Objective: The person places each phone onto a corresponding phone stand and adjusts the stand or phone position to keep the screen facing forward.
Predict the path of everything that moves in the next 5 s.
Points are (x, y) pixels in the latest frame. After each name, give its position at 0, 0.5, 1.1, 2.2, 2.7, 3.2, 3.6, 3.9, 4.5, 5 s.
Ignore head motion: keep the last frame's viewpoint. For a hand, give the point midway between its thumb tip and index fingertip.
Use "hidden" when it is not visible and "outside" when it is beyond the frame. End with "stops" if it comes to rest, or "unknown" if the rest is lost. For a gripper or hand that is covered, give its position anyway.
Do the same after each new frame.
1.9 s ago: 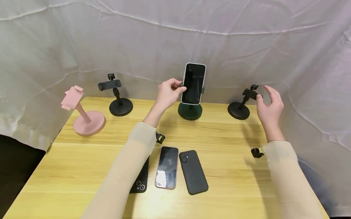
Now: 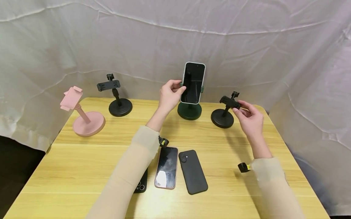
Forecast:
black phone stand: (226, 110) (216, 114) (214, 114) stops
left hand: (185, 85) (185, 84) (193, 93) (214, 105) stops
right hand: (237, 105) (225, 109) (224, 110) (227, 111) (227, 110) (227, 112) (214, 130) (203, 146) (191, 162) (187, 161)

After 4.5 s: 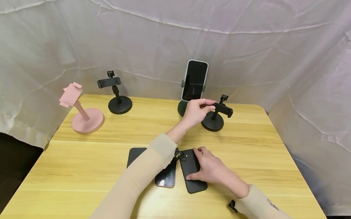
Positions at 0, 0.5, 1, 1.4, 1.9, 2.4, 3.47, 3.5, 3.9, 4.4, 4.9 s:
black phone stand: (216, 115) (216, 115) (216, 115) (216, 116) (216, 117) (217, 114) (223, 112) stops
phone in black case: (191, 170) (190, 169) (190, 168) (194, 162) (202, 149) (209, 136) (205, 119) (204, 120) (204, 119) (204, 118) (202, 113)
left hand: (216, 105) (217, 105) (216, 105) (216, 105) (216, 105) (216, 104) (196, 104) (196, 104) (198, 111) (199, 115) (196, 109)
right hand: (191, 162) (187, 161) (189, 160) (193, 156) (202, 143) (210, 131) (207, 114) (206, 114) (205, 113) (205, 112) (202, 113)

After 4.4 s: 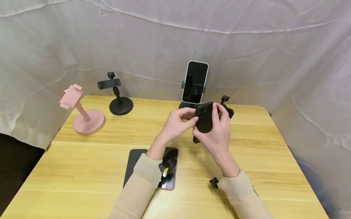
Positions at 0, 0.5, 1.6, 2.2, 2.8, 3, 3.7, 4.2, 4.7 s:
phone in black case: (204, 120) (202, 114) (196, 112) (190, 112) (194, 108) (195, 109) (200, 110) (200, 114) (203, 114)
left hand: (199, 116) (196, 111) (191, 102) (189, 106) (192, 104) (194, 104) (192, 101) (194, 105) (197, 106)
right hand: (205, 114) (202, 114) (196, 118) (191, 122) (193, 121) (195, 121) (203, 116) stops

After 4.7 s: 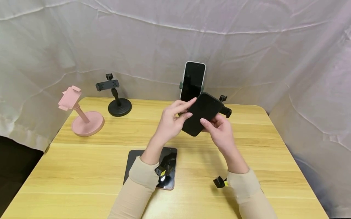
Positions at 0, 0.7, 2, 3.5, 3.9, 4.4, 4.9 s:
black phone stand: (225, 110) (225, 110) (214, 116) stops
phone in black case: (201, 114) (237, 94) (238, 96) (236, 96) (234, 97) (230, 96) (230, 95)
left hand: (195, 106) (201, 102) (214, 107) (212, 106) stops
right hand: (203, 116) (237, 98) (233, 99) (233, 103) (231, 104) (229, 101) (238, 93)

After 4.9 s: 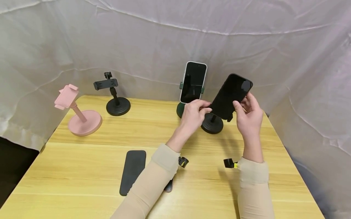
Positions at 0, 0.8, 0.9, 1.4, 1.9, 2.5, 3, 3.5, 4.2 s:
black phone stand: (213, 119) (214, 120) (214, 120) (213, 122) (213, 123) (213, 124) (213, 126) stops
phone in black case: (231, 97) (229, 98) (229, 99) (227, 101) (226, 100) (226, 101) (224, 103) (222, 106) (222, 106)
right hand: (239, 95) (237, 96) (237, 96) (235, 97) (241, 94) (240, 96) (238, 99) (236, 103) (239, 98)

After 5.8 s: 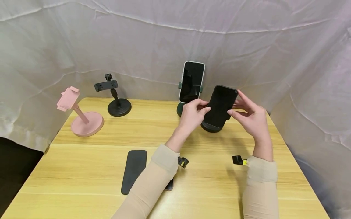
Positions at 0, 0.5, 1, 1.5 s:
left hand: (210, 106) (210, 106) (203, 105) (170, 95)
right hand: (235, 102) (230, 110) (229, 113) (229, 113)

